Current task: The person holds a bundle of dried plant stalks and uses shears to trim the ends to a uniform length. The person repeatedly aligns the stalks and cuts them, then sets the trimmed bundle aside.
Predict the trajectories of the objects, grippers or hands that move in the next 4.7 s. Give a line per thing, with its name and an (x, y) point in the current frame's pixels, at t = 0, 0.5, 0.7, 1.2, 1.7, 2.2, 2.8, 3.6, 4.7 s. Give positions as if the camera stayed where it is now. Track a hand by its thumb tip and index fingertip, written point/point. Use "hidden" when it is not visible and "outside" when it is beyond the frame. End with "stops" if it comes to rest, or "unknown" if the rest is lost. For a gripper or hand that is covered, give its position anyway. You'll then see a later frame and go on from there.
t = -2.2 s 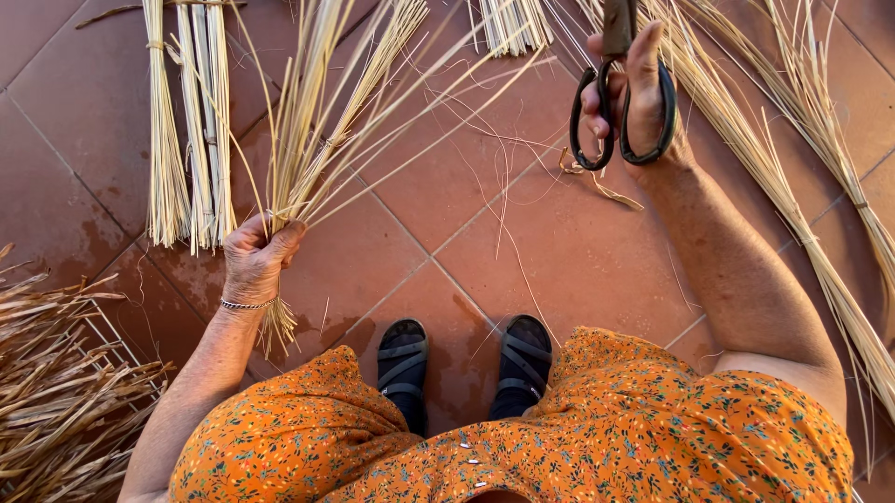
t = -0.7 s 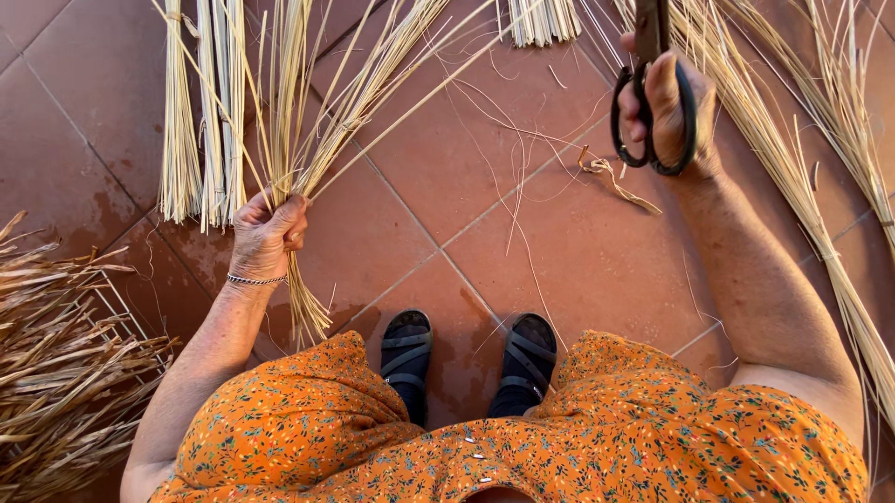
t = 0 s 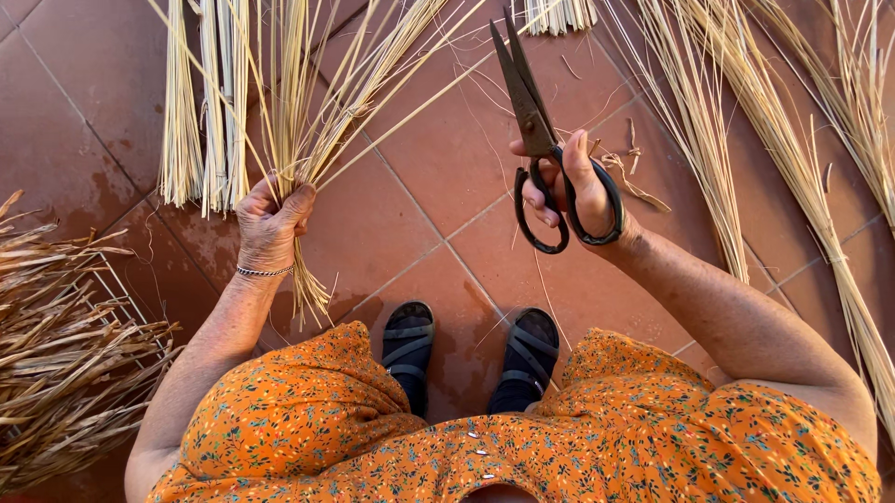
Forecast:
black-handled metal shears: (541, 147) (546, 116) (560, 104) (574, 102) (554, 94) (595, 97) (485, 222) (463, 240) (463, 240)
thick bundle of dried stalks: (288, 156) (286, 149) (285, 148) (308, 136) (351, 126) (356, 134) (349, 156) (370, 162) (338, 138)
left hand: (307, 190)/(304, 190) (306, 188)/(305, 186) (305, 190)/(303, 188) (319, 176)/(317, 179) (329, 169)/(329, 183) (342, 167)/(345, 183) (329, 166)/(349, 183) (365, 175)/(371, 178) (339, 148)/(335, 142)
right hand: (587, 133)/(513, 150) (603, 90)/(510, 118) (611, 83)/(526, 99) (574, 116)/(552, 84) (553, 117)/(533, 76) (585, 109)/(570, 88) (486, 246)/(488, 205) (412, 192)/(406, 162) (356, 152)/(378, 133)

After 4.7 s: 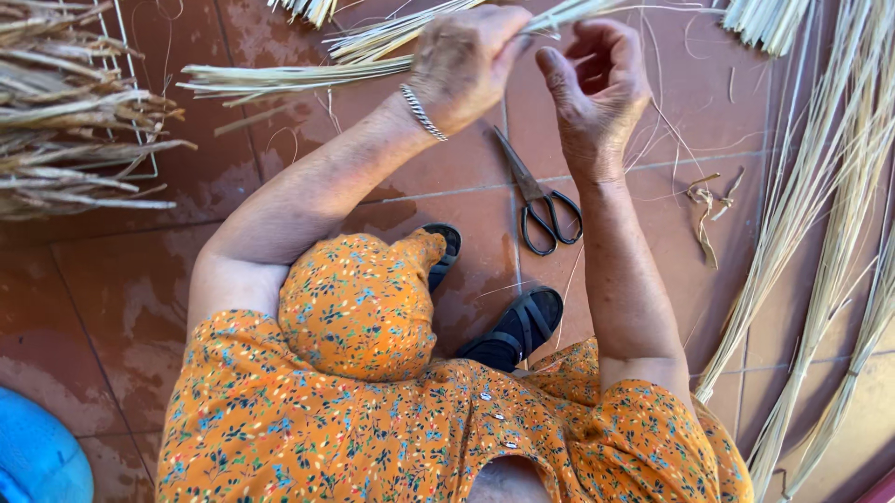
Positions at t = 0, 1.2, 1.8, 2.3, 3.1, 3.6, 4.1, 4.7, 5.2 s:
thick bundle of dried stalks: (531, 25) (544, 17) (536, 18) (542, 28) (561, 41) (577, 45) (572, 59) (604, 53) (607, 47)
short straw tying strip: hidden (559, 39) (531, 33) (554, 29) (535, 46) (546, 30) (512, 49) (489, 135) (489, 135)
left hand: (524, 37)/(525, 28) (529, 38)/(524, 26) (523, 37)/(517, 29) (522, 39)/(520, 39) (534, 57)/(532, 54) (550, 58)/(554, 37) (500, 21)/(502, 31) (533, 85)/(542, 59) outside
right hand: (543, 54)/(576, 46) (592, 24)/(592, 20) (539, 58)/(542, 63) (590, 34)/(569, 74) (620, 23)/outside (612, 11)/(601, 12) (604, 17)/(595, 12) outside/(666, 1) outside/(670, 2)

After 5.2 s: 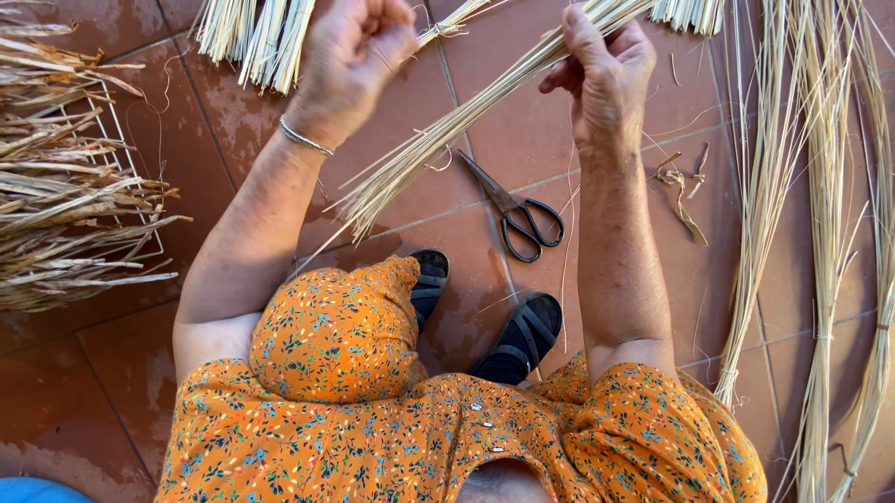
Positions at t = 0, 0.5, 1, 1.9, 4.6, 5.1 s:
thick bundle of dried stalks: (529, 67) (496, 71) (483, 87) (438, 79) (366, 124) (392, 113)
short straw tying strip: (441, 163) (441, 163) (441, 163) (441, 163) (441, 163) (428, 143)
left hand: (415, 38)/(409, 27) (463, 108)/(466, 112) (469, 126)/(465, 129) (446, 92)/(452, 97) unknown
right hand: (577, 13)/(575, 17) (552, 38)/(549, 12) (533, 50)/(536, 19) (564, 34)/(554, 27) (350, 159)/(345, 154) (441, 167)/(436, 156)

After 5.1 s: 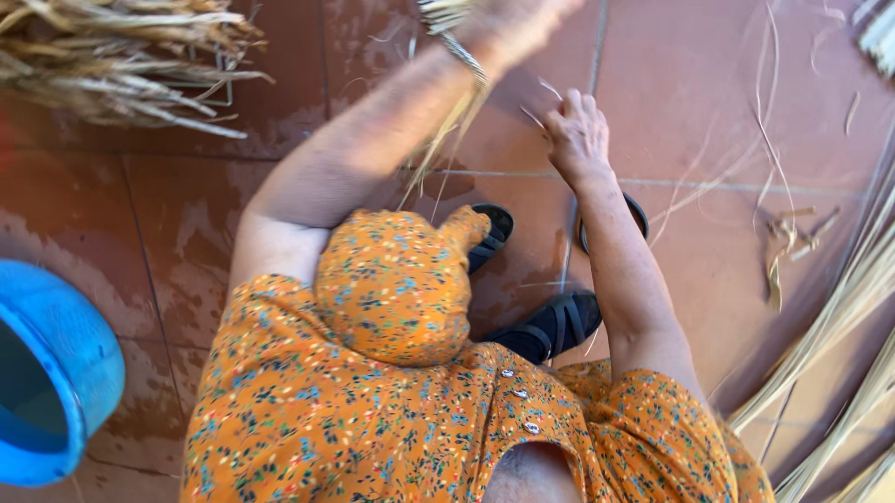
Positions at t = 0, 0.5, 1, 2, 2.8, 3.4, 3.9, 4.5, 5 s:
thick bundle of dried stalks: (534, 56) (573, 55) (615, 54) (611, 26) (599, 15) (607, 52) (619, 31) (629, 34) (630, 32)
short straw tying strip: (543, 101) (650, 23) hidden hidden hidden (593, 54) (609, 46) (595, 36) (589, 30)
right hand: (539, 131)/(541, 118) (651, 27)/(655, 34) (625, 55)/(611, 55) (616, 72)/(620, 65) (625, 39)/(655, 25) (597, 67)/(596, 55) (628, 55)/(625, 53) (635, 47)/(628, 57) (629, 39)/(644, 8)

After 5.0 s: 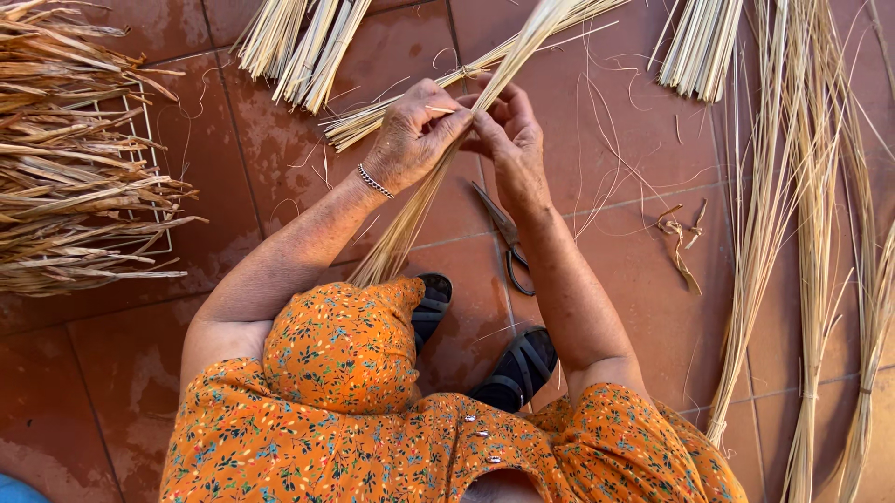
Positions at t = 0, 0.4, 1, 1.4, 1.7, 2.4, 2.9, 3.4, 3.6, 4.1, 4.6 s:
thick bundle of dried stalks: (480, 106) (484, 117) (478, 118) (497, 120) (477, 127) (465, 105) (477, 109) (510, 96) (512, 91) (498, 120) (493, 121)
short straw tying strip: (447, 110) (464, 117) (452, 116) (479, 120) hidden hidden hidden hidden hidden hidden hidden
left hand: (467, 116)/(463, 112) (458, 116)/(457, 121) (453, 102)/(446, 114) (462, 123)/(464, 101) (452, 135)/(453, 132) (436, 140)/(431, 133) (438, 133)/(437, 134) (478, 120)/(470, 125) (474, 91)/(465, 88) (467, 138)/(460, 137) (453, 152)/(451, 143)
right hand: (479, 111)/(484, 90) (472, 123)/(476, 108) (468, 122)/(474, 109) (487, 120)/(495, 108) (467, 140)/(475, 123) (448, 143)/(455, 129) (458, 134)/(466, 121) (489, 105)/(492, 87) (483, 100)/(488, 86) (495, 107)/(487, 100) (488, 115)/(482, 109)

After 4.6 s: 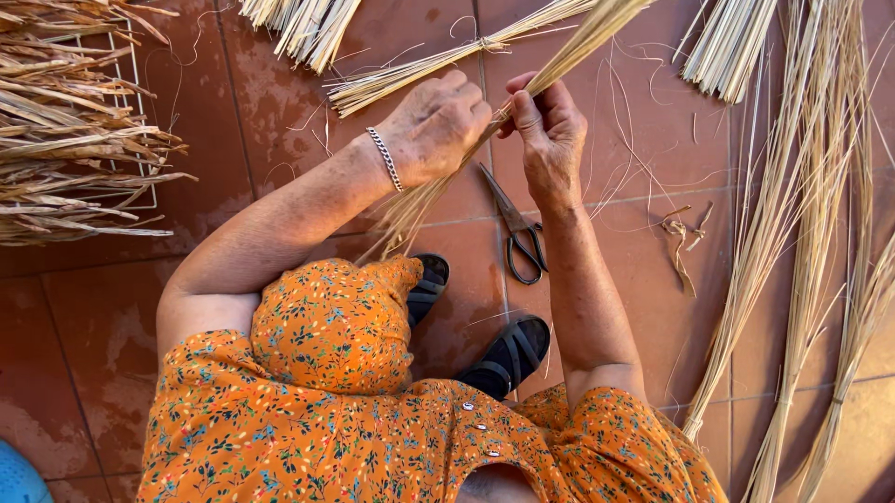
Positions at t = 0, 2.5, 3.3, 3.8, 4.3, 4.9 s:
thick bundle of dried stalks: (515, 101) (306, 5) stops
thin tied bundle of dried stalks: (482, 45) (482, 54) (485, 45) (488, 46) (537, 94) (533, 72)
left hand: (472, 130)/(472, 120) (431, 52)/(417, 44) (425, 71)/(419, 68) (426, 89)/(413, 80) (466, 143)/(470, 139) (466, 113)/(476, 125)
right hand: (515, 94)/(509, 87) (575, 92)/(566, 90) (605, 90)/(594, 86) (583, 84)/(570, 81) (571, 88)/(577, 59) (545, 95)/(552, 85)

